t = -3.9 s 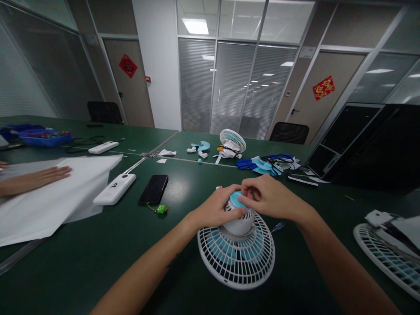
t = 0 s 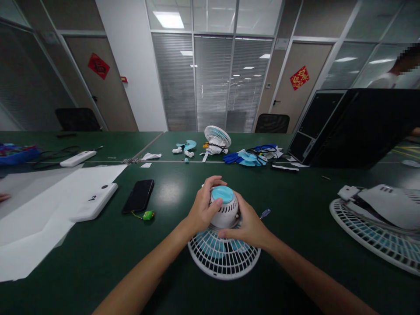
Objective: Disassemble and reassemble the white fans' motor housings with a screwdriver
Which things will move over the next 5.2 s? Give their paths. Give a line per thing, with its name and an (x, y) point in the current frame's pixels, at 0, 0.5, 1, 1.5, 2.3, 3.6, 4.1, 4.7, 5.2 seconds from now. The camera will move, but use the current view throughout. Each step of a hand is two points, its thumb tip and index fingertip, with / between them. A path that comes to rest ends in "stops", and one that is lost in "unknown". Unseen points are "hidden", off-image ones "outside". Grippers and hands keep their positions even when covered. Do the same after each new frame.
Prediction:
white fan with blue blades: (224, 233) (225, 234) (227, 241) (334, 283) outside (392, 198) outside (391, 279) (323, 238)
round light blue cap: (222, 194) (222, 196) (230, 207) (381, 255) outside hidden (307, 202) (299, 198) (299, 198)
left hand: (223, 198)/(222, 178) (226, 194)/(231, 184) (238, 203)/(243, 201) (410, 268)/(413, 259) outside unknown
right hand: (217, 234)/(225, 189) (212, 224)/(223, 194) (218, 232)/(227, 198) (333, 260)/(344, 237) (411, 270)/outside (348, 190)/(329, 169) (415, 258)/outside (389, 263)/(411, 236) (324, 225)/(336, 196)

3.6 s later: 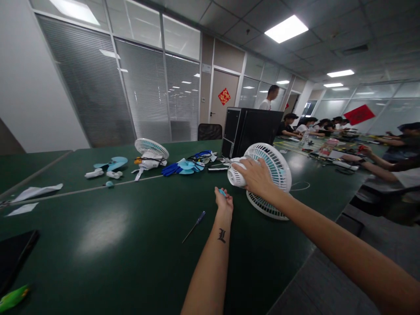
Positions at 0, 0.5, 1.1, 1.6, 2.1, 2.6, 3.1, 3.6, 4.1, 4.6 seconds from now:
white fan with blue blades: (262, 179) (275, 221) (268, 233) (226, 225) (164, 217) (155, 230) stops
round light blue cap: hidden (231, 194) (227, 193) (227, 193) (227, 193) (227, 193) (227, 193) (227, 193) (225, 192) (197, 211)
screwdriver with translucent purple handle: (194, 227) (194, 227) hidden hidden hidden hidden (218, 275) (203, 260) (203, 270) (205, 280)
right hand: (245, 179)/(233, 166) (269, 214)/(277, 182) (265, 222)/(273, 199) (226, 213)/(235, 186) (152, 205)/(172, 180) (133, 225)/(159, 189) (167, 222)/(174, 182) (214, 273)/(201, 253) (215, 198)/(218, 188) (196, 217)/(189, 211)

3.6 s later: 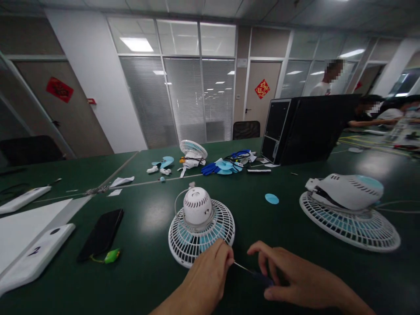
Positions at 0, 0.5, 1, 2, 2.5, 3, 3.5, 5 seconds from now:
round light blue cap: (272, 199) (271, 197) (239, 215) (247, 209) stops
screwdriver with translucent purple handle: (253, 273) (254, 286) (258, 300) (259, 260) (264, 218) (264, 215) (258, 219) (222, 182)
left hand: (225, 257)/(232, 263) (234, 259)/(236, 272) (236, 268)/(239, 281) (228, 240)/(227, 251) (241, 214)/(241, 212) unknown
right hand: (267, 294)/(249, 264) (259, 204)/(262, 192) (238, 221)/(230, 213) (262, 278)/(251, 230) (264, 200)/(263, 212) (263, 203)/(264, 212) (257, 206)/(257, 215) (213, 172)/(219, 184)

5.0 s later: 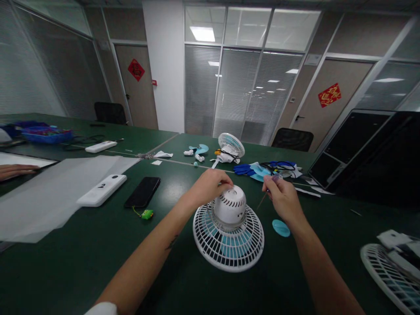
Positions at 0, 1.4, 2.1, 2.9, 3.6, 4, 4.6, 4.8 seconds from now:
white fan with blue blades: (229, 227) (228, 279) (228, 279) (229, 280) (227, 284) stops
screwdriver with translucent purple handle: (268, 190) (269, 214) (269, 214) (290, 188) (245, 198) stops
left hand: (231, 186)/(233, 189) (233, 221)/(238, 226) (228, 221)/(235, 229) (237, 266)/(241, 215) (240, 291)/(244, 226) stops
right hand: (262, 175)/(263, 191) (248, 207)/(253, 222) (249, 209)/(254, 222) (294, 166)/(280, 169) (246, 189)/(242, 181) (249, 189)/(245, 179) (245, 190)/(243, 181) (245, 190)/(245, 181)

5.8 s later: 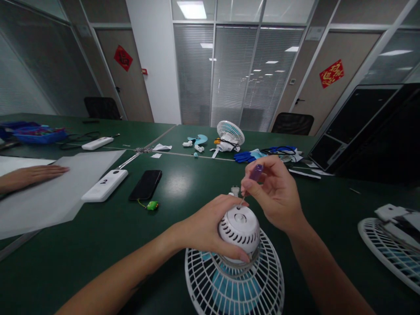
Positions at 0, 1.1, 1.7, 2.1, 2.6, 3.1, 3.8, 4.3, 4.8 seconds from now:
round light blue cap: (283, 211) (283, 211) (283, 211) (283, 211) (283, 211) (283, 211) (283, 211) (272, 202) (237, 225)
screwdriver with translucent purple handle: hidden hidden hidden hidden (270, 211) (265, 236) hidden hidden hidden
left hand: (249, 267)/(249, 208) (254, 240)/(248, 204) (257, 241)/(242, 200) (257, 242)/(243, 202) (258, 244)/(245, 203) (258, 244)/(244, 203) (258, 244)/(245, 203) (257, 243)/(245, 204) (254, 247)/(242, 205)
right hand: (239, 181)/(249, 169) (247, 178)/(248, 162) (244, 174)/(255, 160) (265, 153)/(280, 153) (255, 198)/(258, 190) (242, 210)/(244, 205) (281, 220)/(277, 202) (271, 210)/(268, 197) (248, 240)/(239, 216)

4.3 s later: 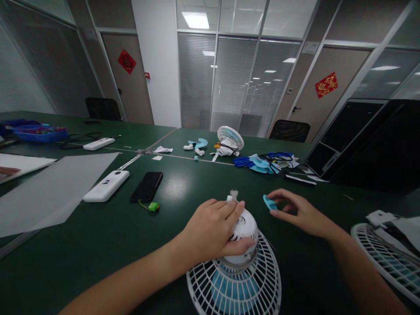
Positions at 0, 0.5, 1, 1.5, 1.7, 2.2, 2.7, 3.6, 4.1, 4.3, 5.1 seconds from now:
round light blue cap: (270, 204) (239, 218) (234, 217) (232, 218) (232, 218) (230, 220) (229, 220) (220, 228) (211, 233) (209, 233) hidden
left hand: (256, 243)/(245, 206) (253, 247)/(242, 207) (253, 248)/(242, 202) (253, 248)/(242, 198) (252, 248)/(242, 198) (254, 249)/(242, 198) stops
right hand: (270, 213)/(266, 201) (249, 238)/(240, 217) (248, 236)/(237, 216) (248, 235)/(232, 210) (250, 237)/(233, 212) (249, 235)/(232, 211) (245, 229)/(232, 216) (240, 223)/(239, 224) (240, 219)/(239, 220) (240, 219)/(239, 220) (240, 216)/(234, 215)

